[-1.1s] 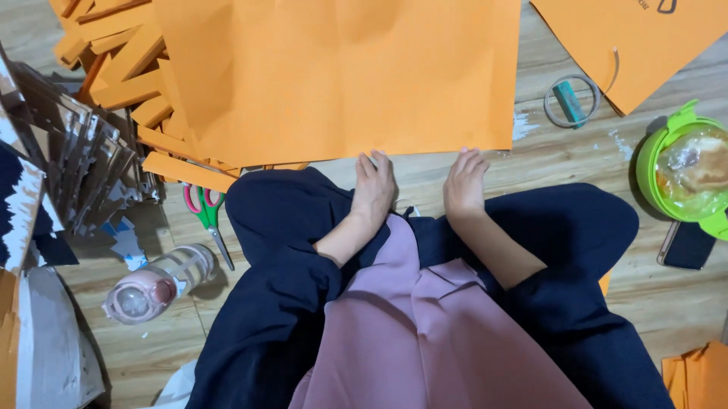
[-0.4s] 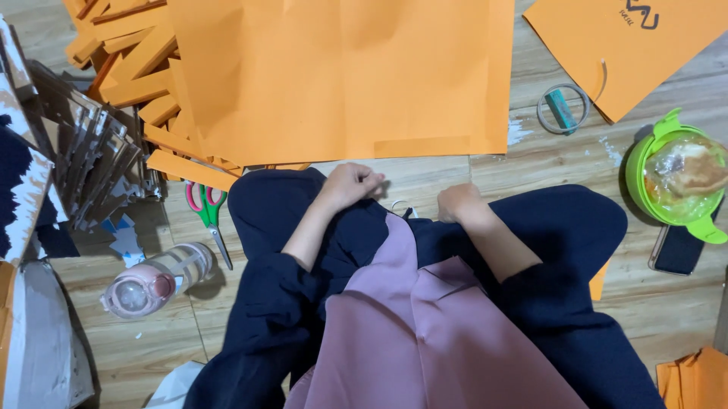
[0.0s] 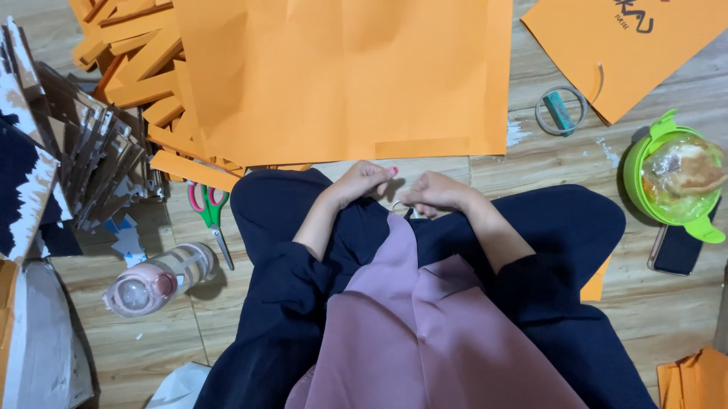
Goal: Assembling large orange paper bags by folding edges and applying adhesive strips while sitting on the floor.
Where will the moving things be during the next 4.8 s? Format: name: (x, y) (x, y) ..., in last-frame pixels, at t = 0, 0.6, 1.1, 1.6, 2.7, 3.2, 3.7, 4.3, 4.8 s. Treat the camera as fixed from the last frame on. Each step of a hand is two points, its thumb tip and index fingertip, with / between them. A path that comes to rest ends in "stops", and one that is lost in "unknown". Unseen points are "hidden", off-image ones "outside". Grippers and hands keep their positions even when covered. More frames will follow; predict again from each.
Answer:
large orange paper sheet: (345, 73) (345, 73) (345, 73) (343, 41) (524, 22) (503, 25) (492, 17) (497, 45) (497, 45)
folded orange paper strip: hidden hidden hidden hidden (324, 129) (324, 129) (325, 134) (388, 133) (412, 145)
left hand: (397, 171)/(385, 195) (428, 238)/(407, 223) (419, 235)/(403, 233) (241, 127)/(187, 141) unknown
right hand: (403, 202)/(418, 211) (398, 208)/(383, 194) (387, 208)/(390, 202) (466, 119)/(506, 100) (615, 29)/(617, 17) (518, 100)/(506, 100) (486, 96)/(489, 100) (421, 128)/(431, 106) (444, 138)/(448, 134)

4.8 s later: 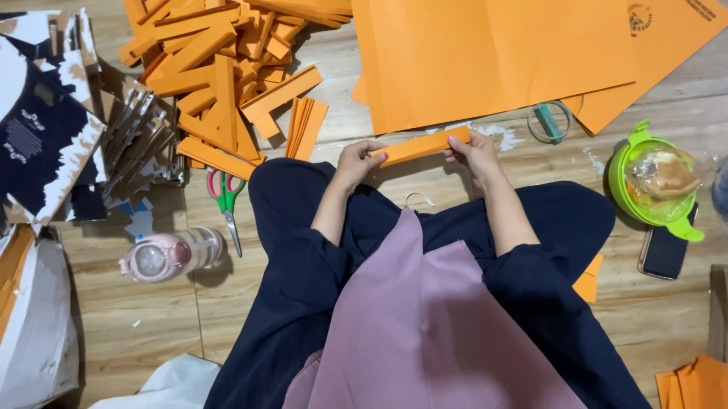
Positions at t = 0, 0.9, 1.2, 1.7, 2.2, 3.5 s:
folded orange paper strip: (419, 147) (427, 141) (423, 143) (426, 153) (429, 151) (435, 142)
thin roll of tape: (549, 122) (549, 122) (549, 122) (549, 122) (549, 122) (567, 109)
left hand: (387, 156)/(386, 147) (375, 145)/(371, 134) (408, 169)/(418, 156) (399, 162)/(403, 160) (402, 163)/(398, 161) (411, 151)/(413, 141)
right hand: (449, 138)/(452, 136) (468, 138)/(490, 126) (443, 153)/(440, 144) (426, 162)/(429, 156) (411, 160)/(420, 158) (556, 116)/(554, 117)

